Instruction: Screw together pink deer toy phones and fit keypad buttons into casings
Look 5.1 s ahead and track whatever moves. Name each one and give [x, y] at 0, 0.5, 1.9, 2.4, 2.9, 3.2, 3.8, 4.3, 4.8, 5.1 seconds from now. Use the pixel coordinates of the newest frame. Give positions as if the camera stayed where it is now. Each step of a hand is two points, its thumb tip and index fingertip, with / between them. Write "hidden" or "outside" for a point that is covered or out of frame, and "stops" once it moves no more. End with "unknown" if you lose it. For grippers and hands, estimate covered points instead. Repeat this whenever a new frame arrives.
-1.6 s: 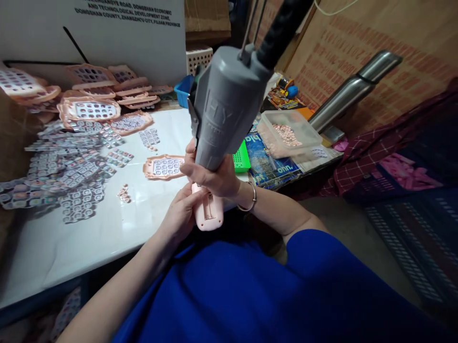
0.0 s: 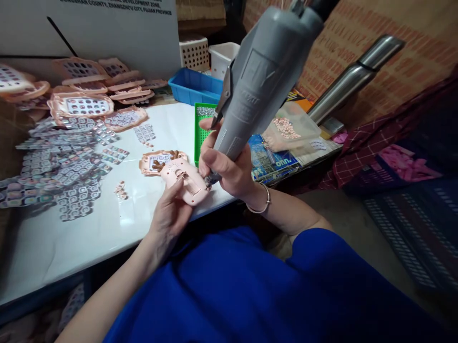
gray electric screwdriver: [254, 91] [256, 85] hidden hidden hidden [248, 39] outside stops
pink deer toy phone: [184, 181] [187, 181] [182, 182] [181, 181] [184, 182] [148, 184] [120, 206] [103, 228] [117, 225] [122, 222]
left hand: [186, 174]/[183, 160] [193, 179]/[187, 161] [189, 175]/[183, 163] [190, 173]/[182, 156] [191, 176]/[182, 159] [140, 173]/[143, 160] [125, 209]/[110, 200] [124, 228]/[92, 227] [143, 228]/[115, 219] [133, 235]/[109, 225]
right hand: [198, 151]/[202, 148] [214, 137]/[208, 121] unknown

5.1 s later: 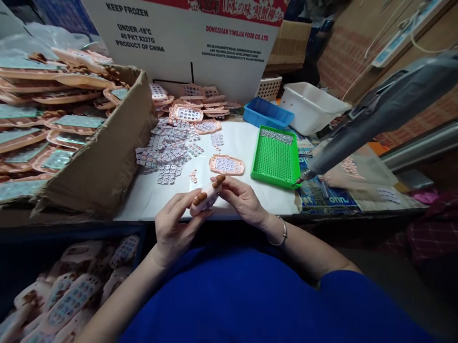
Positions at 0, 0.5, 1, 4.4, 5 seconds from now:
pink deer toy phone: [208, 197] [203, 199] [184, 204] hidden hidden
left hand: [209, 210]/[204, 196] [196, 211]/[199, 194] [163, 210]/[168, 205] outside/[9, 333] outside
right hand: [217, 191]/[207, 185] [209, 204]/[202, 193] [195, 222]/[192, 204] unknown

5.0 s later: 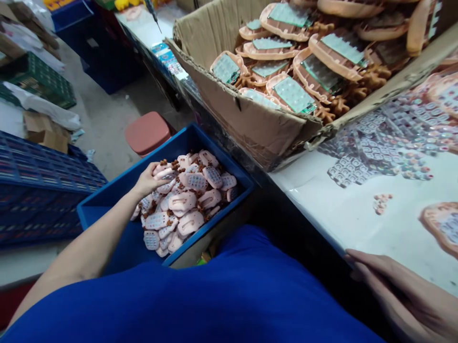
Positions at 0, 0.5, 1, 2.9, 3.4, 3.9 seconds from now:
bunch of pink deer toy phones: [164, 172] [203, 164] [178, 173] hidden hidden hidden
pink deer toy phone: hidden hidden hidden [145, 188] [135, 197] [124, 207]
left hand: [171, 180]/[164, 167] [212, 179]/[199, 152] [183, 181]/[176, 168] [160, 182]/[156, 176] unknown

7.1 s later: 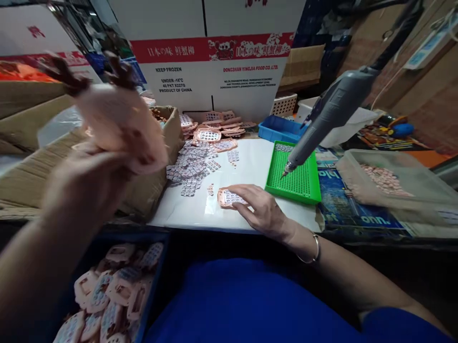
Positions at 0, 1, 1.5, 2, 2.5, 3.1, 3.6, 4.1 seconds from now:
pink keypad front casing: [231, 198] [229, 198] [228, 204] [230, 205] [229, 201] [245, 219] [243, 215] [238, 216]
pink back shell with antlers: [120, 124] [237, 186] [228, 197] [230, 198] [230, 202] [244, 219] [242, 216] [238, 217]
left hand: [148, 156]/[152, 143] [218, 223]/[225, 217] [217, 222]/[223, 219] [214, 218]/[219, 217] [222, 206]/[228, 195] [233, 207]/[238, 200] [234, 215]/[236, 201] [227, 216]/[233, 203]
right hand: [233, 204]/[226, 192] [239, 200]/[232, 178] [231, 209]/[223, 190] [232, 210]/[223, 194] [234, 215]/[228, 188] [237, 206]/[237, 201] [240, 205]/[236, 200] [235, 208]/[231, 203]

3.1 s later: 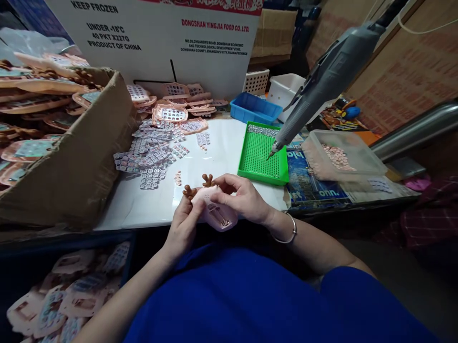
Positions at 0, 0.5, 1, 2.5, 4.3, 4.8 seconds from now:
gray electric screwdriver: [326, 84] [326, 84] [326, 84] [326, 84] [343, 100] [337, 99]
pink keypad front casing: [215, 209] [212, 205] [208, 207] [205, 210] [182, 222] [224, 227]
pink back shell with antlers: [215, 209] [212, 206] [208, 208] [205, 211] [188, 222] [224, 227]
left hand: [201, 198]/[209, 188] [202, 206]/[206, 190] [195, 209]/[202, 193] [188, 206]/[194, 195] [178, 196]/[188, 193] [234, 218]/[233, 211]
right hand: [206, 196]/[207, 189] [209, 195]/[205, 189] [203, 199]/[199, 193] [195, 200]/[202, 201] [319, 129]/[302, 114] [286, 125]/[295, 115]

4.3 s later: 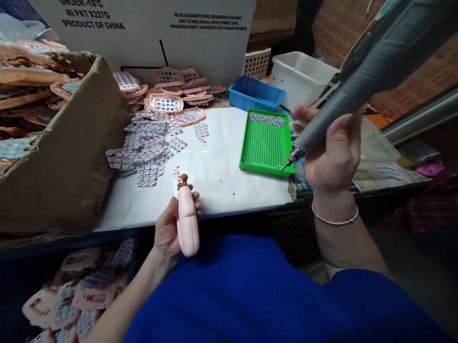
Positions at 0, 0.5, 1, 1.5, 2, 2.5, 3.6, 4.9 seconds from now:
gray electric screwdriver: [372, 71] [356, 74] [340, 103] [343, 101] [400, 79] hidden [388, 84] [322, 81]
pink keypad front casing: [183, 222] [228, 225] [247, 203] [247, 200] [247, 200] [246, 204] [250, 198] [247, 198]
pink back shell with antlers: [190, 221] [228, 224] [247, 202] [247, 200] [247, 200] [246, 203] [250, 197] [247, 197]
left hand: [176, 195]/[187, 190] [238, 214]/[237, 206] [256, 184]/[248, 180] [259, 185]/[248, 178] [258, 184]/[246, 177] [258, 186]/[247, 179] [261, 186]/[250, 177] [254, 186]/[248, 174]
right hand: [337, 111]/[315, 95] [294, 109]/[303, 98] [292, 119]/[297, 114] [300, 123]/[307, 116] [306, 132]/[297, 106] unknown

